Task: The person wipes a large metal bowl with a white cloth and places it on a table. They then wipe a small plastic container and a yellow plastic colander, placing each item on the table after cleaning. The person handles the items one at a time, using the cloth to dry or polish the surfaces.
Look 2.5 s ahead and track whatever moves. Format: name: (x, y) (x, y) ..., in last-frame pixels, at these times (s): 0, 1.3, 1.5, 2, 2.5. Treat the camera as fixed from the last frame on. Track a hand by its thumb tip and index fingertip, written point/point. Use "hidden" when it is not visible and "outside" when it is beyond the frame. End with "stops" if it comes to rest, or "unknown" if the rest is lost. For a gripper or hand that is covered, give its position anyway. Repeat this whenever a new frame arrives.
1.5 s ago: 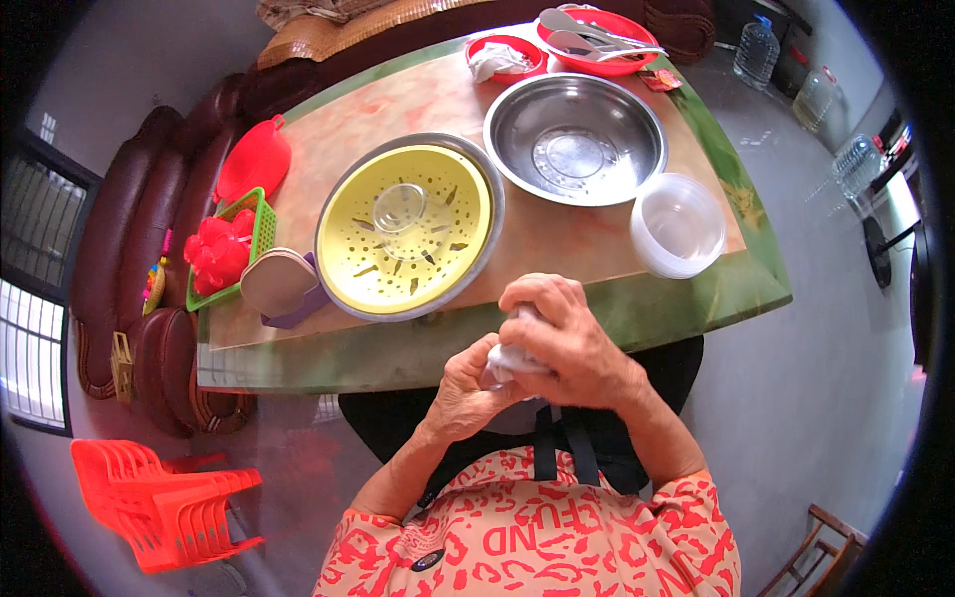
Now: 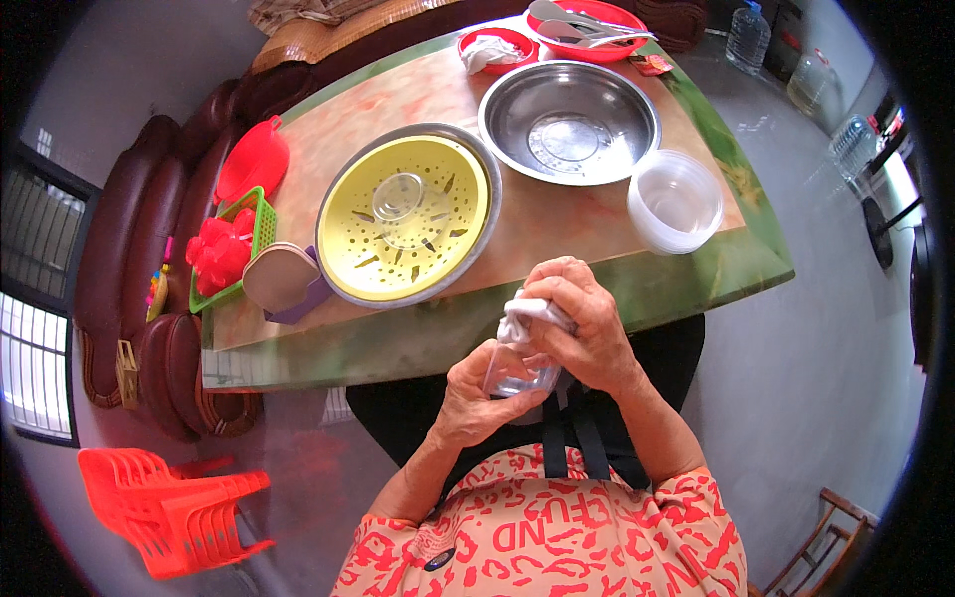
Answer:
white cloth: (534, 316) (515, 338) (546, 294) (519, 342) (551, 288)
small clear plastic container: (521, 363) (505, 350) (524, 346) (501, 350) (517, 348)
left hand: (542, 394)/(530, 361) (539, 387)/(528, 340) (542, 392)/(527, 364) (534, 394)/(521, 356) (531, 412)/(505, 389)
right hand: (529, 329)/(527, 304) (515, 351)/(516, 321) (539, 315)/(537, 288) (515, 354)/(513, 329) (542, 295)/(529, 292)

